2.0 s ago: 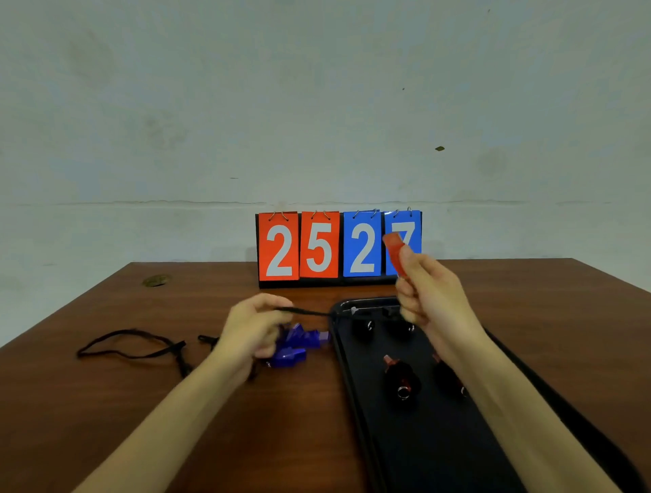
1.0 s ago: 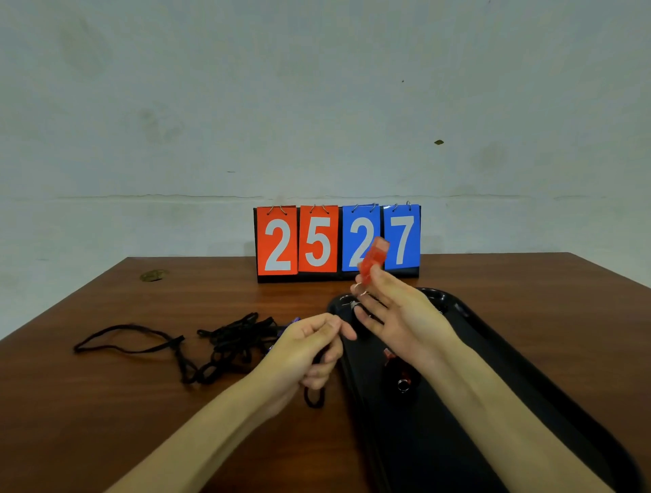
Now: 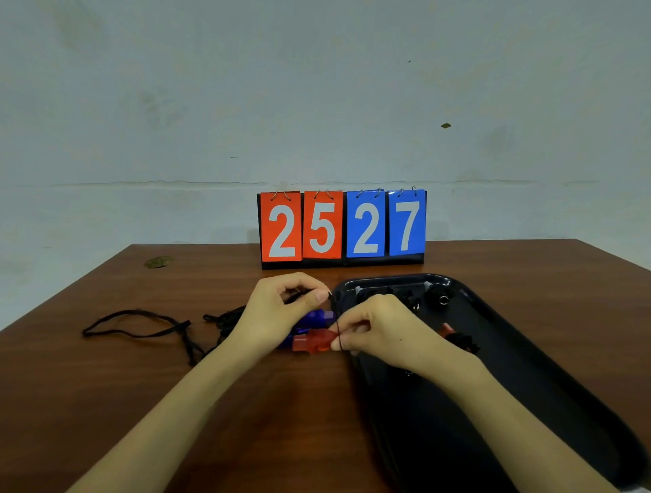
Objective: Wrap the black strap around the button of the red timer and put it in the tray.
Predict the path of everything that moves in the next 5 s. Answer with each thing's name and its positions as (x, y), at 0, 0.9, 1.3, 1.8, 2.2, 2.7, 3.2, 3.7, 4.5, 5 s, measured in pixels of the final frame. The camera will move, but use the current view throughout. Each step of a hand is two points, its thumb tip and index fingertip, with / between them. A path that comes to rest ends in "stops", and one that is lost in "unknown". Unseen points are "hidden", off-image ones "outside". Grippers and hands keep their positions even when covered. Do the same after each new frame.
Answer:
red whistle with black strap: (317, 341) (341, 304) (311, 344) (359, 260) (352, 291) (321, 338) (337, 280) (345, 308) (332, 285) (349, 298)
left hand: (325, 291)/(333, 288) (343, 308)/(341, 322) (342, 304)/(320, 328) (331, 290)/(338, 313) (345, 314)/(348, 318) (332, 297)/(330, 309) (333, 295)/(344, 323) (336, 296)/(339, 324) (324, 288)/(324, 319) (337, 305)/(337, 332)
right hand: (331, 345)/(326, 335) (346, 304)/(345, 294) (330, 347)/(328, 342) (367, 273)/(367, 271) (366, 294)/(366, 290) (338, 338)/(335, 333) (351, 292)/(351, 289) (354, 310)/(355, 308) (344, 299)/(343, 297) (363, 298)/(363, 293)

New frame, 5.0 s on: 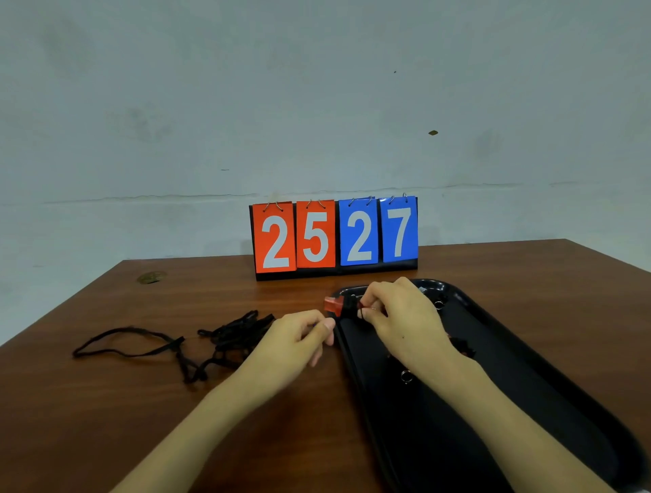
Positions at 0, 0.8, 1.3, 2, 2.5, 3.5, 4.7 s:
red whistle with black strap: (344, 307) (314, 355) (330, 301) (329, 308) (328, 310) (332, 307) (332, 306)
left hand: (332, 315)/(333, 342) (337, 314)/(331, 349) (318, 310)/(320, 307) (316, 307)/(317, 287) (318, 311)/(316, 305) (321, 318)/(325, 300) (322, 309)/(326, 299)
right hand: (358, 307)/(357, 302) (333, 354)/(320, 350) (345, 312)/(343, 318) (342, 320)/(340, 325) (337, 314)/(336, 320) (338, 317)/(335, 336) (339, 313)/(336, 335)

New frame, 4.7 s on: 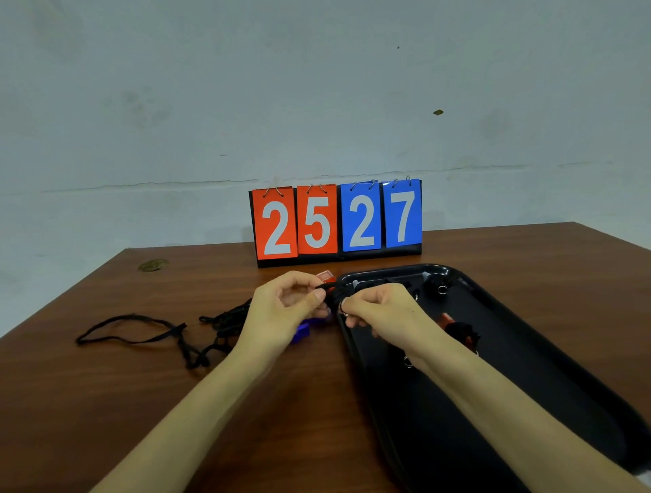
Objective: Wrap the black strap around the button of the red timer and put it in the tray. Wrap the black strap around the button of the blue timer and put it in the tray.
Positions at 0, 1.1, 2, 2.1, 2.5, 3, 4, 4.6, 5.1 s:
red whistle with black strap: (333, 291) (336, 291) (443, 288) (458, 292) (436, 299) (483, 319) (486, 323) stops
blue whistle with black strap: (314, 315) (314, 315) (314, 315) (314, 315) (314, 315) (314, 315) (314, 315) (318, 316) (385, 253)
tangle of blue whistles and black straps: (226, 326) (226, 326) (226, 326) (226, 326) (226, 326) (226, 326) (226, 326) (226, 326) (232, 352)
red whistle with black strap: (403, 358) (403, 358) (403, 358) (403, 355) (401, 343) (388, 344) stops
left hand: (323, 294)/(327, 284) (326, 299)/(336, 278) (420, 326)/(417, 297) (458, 356)/(445, 310) (418, 355)/(413, 332) (477, 361)/(464, 327) (301, 328)/(297, 308) (310, 304)/(304, 267) (310, 300)/(313, 268)
right hand: (340, 298)/(337, 320) (340, 295)/(334, 305) (451, 297)/(454, 309) (466, 301)/(470, 314) (445, 307)/(449, 318) (486, 317)/(500, 328) (324, 309)/(331, 320) (330, 300)/(335, 316) (382, 239)/(362, 249)

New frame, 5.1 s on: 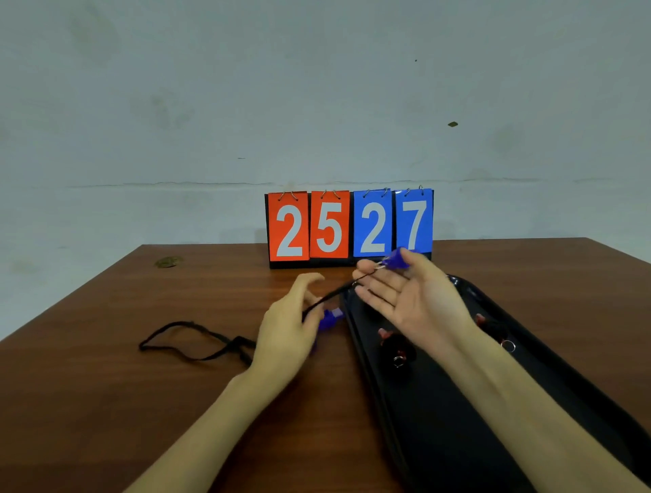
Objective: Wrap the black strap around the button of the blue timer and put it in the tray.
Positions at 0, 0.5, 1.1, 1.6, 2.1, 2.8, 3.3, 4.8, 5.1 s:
blue whistle with black strap: (397, 260) (459, 218) (405, 241) (432, 228) (417, 233) (378, 266) (393, 254) (377, 279) (363, 320)
tangle of blue whistles and black straps: (244, 349) (276, 324) (281, 293) (272, 304) (262, 317) stops
left hand: (322, 303)/(326, 272) (294, 311)/(289, 303) (287, 227)/(292, 226) unknown
right hand: (396, 247)/(375, 255) (456, 218)/(442, 231) (404, 242)/(405, 264) (433, 229)/(431, 236) (413, 236)/(408, 240) (374, 275)/(367, 260) (389, 268)/(381, 261) (390, 285)/(389, 275) (373, 324)/(368, 317)

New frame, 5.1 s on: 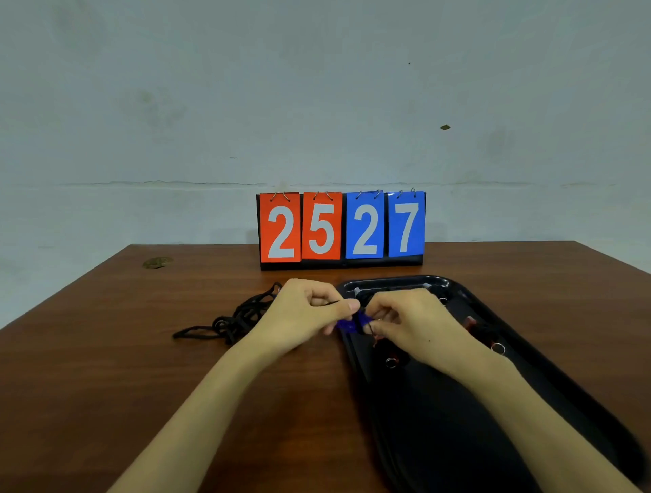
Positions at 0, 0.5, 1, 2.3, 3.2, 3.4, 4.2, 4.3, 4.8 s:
blue whistle with black strap: (354, 323) (344, 304) (381, 268) (372, 268) (340, 339) (341, 330) (367, 289) (364, 294) (331, 343)
left hand: (357, 297)/(351, 317) (341, 296)/(344, 321) (366, 297)/(370, 327) (349, 295)/(356, 318) (358, 300)/(347, 318) (354, 294)/(348, 318) (367, 303)/(361, 331) (371, 305)/(361, 332) (354, 289)/(345, 313)
right hand: (364, 327)/(359, 320) (363, 317)/(358, 309) (395, 279)/(394, 270) (385, 285)/(384, 271) (358, 342)/(353, 338) (358, 335)/(353, 330) (382, 290)/(381, 278) (378, 295)/(376, 283) (350, 343)/(346, 342)

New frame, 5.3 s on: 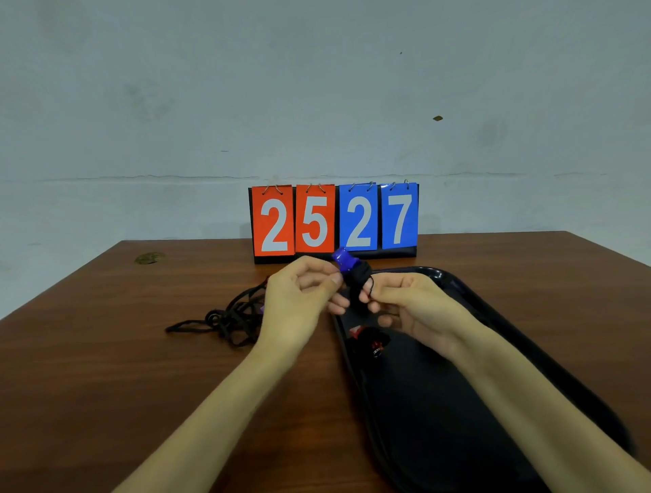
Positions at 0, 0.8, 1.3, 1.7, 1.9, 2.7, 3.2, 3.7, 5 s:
blue whistle with black strap: (352, 267) (356, 269) (352, 282) (353, 283) (351, 283) (354, 280) (362, 272) (378, 311) (418, 416)
tangle of blue whistles and black straps: (240, 316) (240, 316) (240, 316) (240, 316) (240, 316) (240, 316) (240, 316) (240, 316) (253, 324)
left hand: (336, 277)/(340, 271) (351, 286)/(351, 262) (337, 282)/(344, 282) (349, 293)/(353, 285) (345, 295)/(349, 292) (345, 290)/(350, 287) (344, 297)/(338, 272) (367, 317)/(371, 298) (265, 290)/(281, 280)
right hand: (361, 291)/(355, 290) (361, 292)/(357, 291) (354, 303)/(349, 301) (357, 304)/(350, 305) (356, 305)/(348, 304) (355, 303)/(351, 301) (361, 294)/(357, 290) (396, 326)/(390, 336) (418, 429)/(415, 385)

